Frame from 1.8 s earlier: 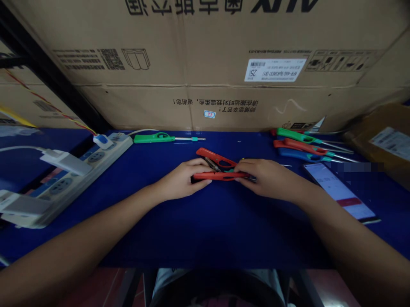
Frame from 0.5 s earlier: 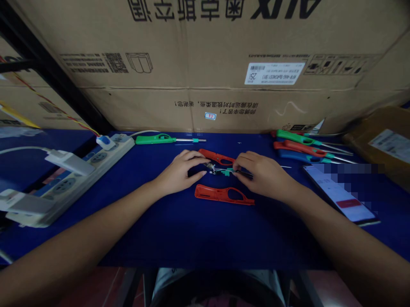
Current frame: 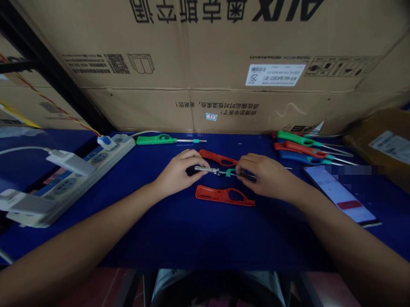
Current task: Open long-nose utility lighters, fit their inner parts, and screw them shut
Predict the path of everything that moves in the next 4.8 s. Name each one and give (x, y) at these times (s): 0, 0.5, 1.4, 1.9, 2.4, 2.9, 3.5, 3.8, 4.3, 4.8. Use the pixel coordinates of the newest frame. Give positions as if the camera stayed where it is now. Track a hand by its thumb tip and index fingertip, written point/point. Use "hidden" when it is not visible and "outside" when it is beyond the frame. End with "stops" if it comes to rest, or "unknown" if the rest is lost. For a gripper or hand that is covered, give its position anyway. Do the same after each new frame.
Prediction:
metal lighter nozzle with wires: hidden (242, 183) (251, 177) (245, 179) (245, 179) (245, 179) (263, 176) stops
small lighter fuel tank: (205, 169) (204, 175) (206, 177) (206, 178) (206, 178) (206, 178) (206, 176) (207, 178) (207, 179) (204, 177)
left hand: (207, 171)/(209, 168) (205, 179)/(211, 176) (208, 176)/(211, 169) (202, 168)/(208, 162) (203, 166)/(206, 165) (207, 173)/(215, 170) (211, 179)/(212, 175) (213, 182)/(216, 177) (212, 182)/(213, 179) (208, 179)/(209, 176)
right hand: (241, 176)/(239, 177) (236, 171)/(232, 168) (247, 177)/(247, 179) (242, 171)/(242, 174) (246, 160)/(251, 165) (242, 165)/(229, 161) (225, 180)/(223, 178) (223, 180)/(221, 183) (223, 182)/(226, 191) (226, 180)/(228, 187)

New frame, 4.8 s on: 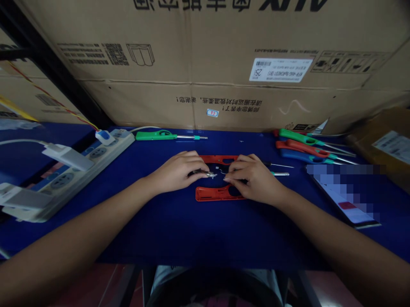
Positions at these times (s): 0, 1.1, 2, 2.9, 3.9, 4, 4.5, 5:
red lighter casing half (inner side up): (223, 194) (222, 191) (221, 188) (221, 185) (220, 187) stops
metal lighter nozzle with wires: (267, 174) (268, 173) (250, 172) (257, 168) (245, 179) (247, 177) (245, 185) (243, 188)
left hand: (208, 176)/(210, 173) (208, 198)/(206, 190) (208, 197)/(204, 188) (206, 193)/(205, 187) (207, 193)/(209, 186) (207, 193)/(209, 186) (207, 193)/(209, 187) (210, 193)/(213, 187)
right hand: (227, 178)/(228, 184) (227, 176)/(225, 171) (234, 176)/(233, 170) (242, 168)/(244, 162) (230, 177)/(221, 176) (232, 175)/(224, 172) (227, 183)/(220, 187) (227, 185)/(221, 192)

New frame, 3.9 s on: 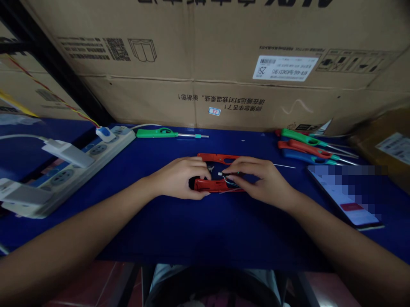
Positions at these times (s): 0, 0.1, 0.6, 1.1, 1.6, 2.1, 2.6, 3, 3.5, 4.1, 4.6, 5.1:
red lighter casing half (inner side up): (221, 186) (221, 185) (220, 186) (218, 186) (224, 184) (224, 183) (223, 183) (223, 182) (217, 187) (212, 190) stops
metal lighter nozzle with wires: (247, 178) (248, 177) (246, 185) (244, 188) (252, 190) (255, 185) (260, 185) (252, 180) (246, 186) (239, 188) stops
left hand: (208, 192)/(210, 185) (208, 192)/(209, 185) (208, 192)/(210, 186) (210, 192)/(214, 186) (218, 197)/(228, 183) (213, 188)/(229, 186) (212, 187)/(226, 185) (212, 186)/(226, 184) (230, 189)/(235, 180) (228, 189)/(232, 185) (229, 190)/(231, 186) (223, 197)/(226, 186)
right hand: (231, 176)/(222, 176) (233, 174)/(225, 172) (228, 183)/(220, 186) (228, 185)/(222, 192) (248, 194)/(247, 186) (253, 182)/(245, 185) (254, 185)/(249, 189) (251, 179)/(243, 180) (245, 184)/(237, 190) (232, 193)/(230, 192) (234, 193)/(231, 199) (237, 189)/(230, 191)

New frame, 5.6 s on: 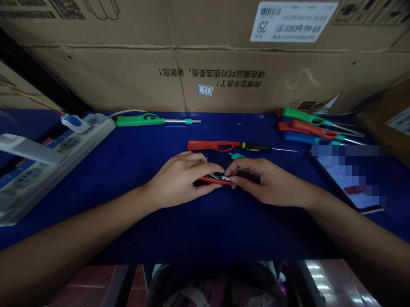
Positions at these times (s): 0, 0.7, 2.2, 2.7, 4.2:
red lighter casing half (inner side up): (204, 178) (199, 177) (200, 177) (200, 178) (212, 176)
metal lighter nozzle with wires: (236, 180) (235, 182) (236, 183) (236, 183) (250, 178)
left hand: (218, 183)/(220, 174) (218, 185)/(222, 176) (218, 184)/(224, 180) (219, 184)/(224, 182) (215, 182)/(225, 170)
right hand: (232, 181)/(224, 179) (230, 182)/(223, 184) (235, 186)/(226, 194) (238, 188)/(230, 197) (232, 175)/(230, 176)

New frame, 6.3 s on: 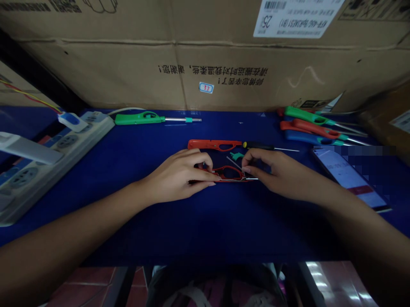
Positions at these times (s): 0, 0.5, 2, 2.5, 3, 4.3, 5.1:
left hand: (211, 182)/(221, 182) (212, 182)/(222, 181) (213, 181)/(229, 179) (211, 182)/(227, 181) (211, 183)/(225, 181) (216, 187)/(225, 186) (216, 186)/(223, 186)
right hand: (245, 167)/(242, 171) (238, 177)/(234, 177) (237, 175)/(234, 180) (238, 173)/(233, 175) (240, 175)/(231, 175) (238, 180)/(234, 185) (238, 181)/(235, 186)

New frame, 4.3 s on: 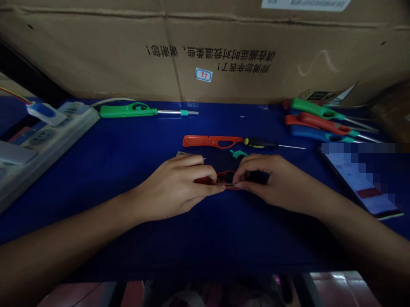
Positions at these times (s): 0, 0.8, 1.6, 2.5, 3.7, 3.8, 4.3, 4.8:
metal lighter nozzle with wires: hidden hidden hidden (263, 183) (266, 188) (265, 188) (289, 189) (287, 188)
small lighter fuel tank: (190, 155) (190, 155) (190, 155) (189, 158) (202, 178) (202, 178) stops
teal plastic lighter trigger: (239, 153) (239, 153) (239, 153) (239, 153) (241, 158) (237, 166) (228, 168) (224, 175)
left hand: (214, 190)/(225, 189) (214, 189)/(222, 189) (213, 188)/(223, 188) (198, 162)/(199, 159) (215, 174)/(222, 168) (222, 184)/(225, 172) (223, 181)/(222, 182) (212, 176)/(210, 184)
right hand: (239, 182)/(234, 187) (239, 182)/(235, 189) (240, 182)/(236, 188) (244, 181)/(239, 185) (239, 164)/(244, 158) (235, 170)/(243, 161) (230, 175)/(232, 165) (229, 180)/(216, 169)

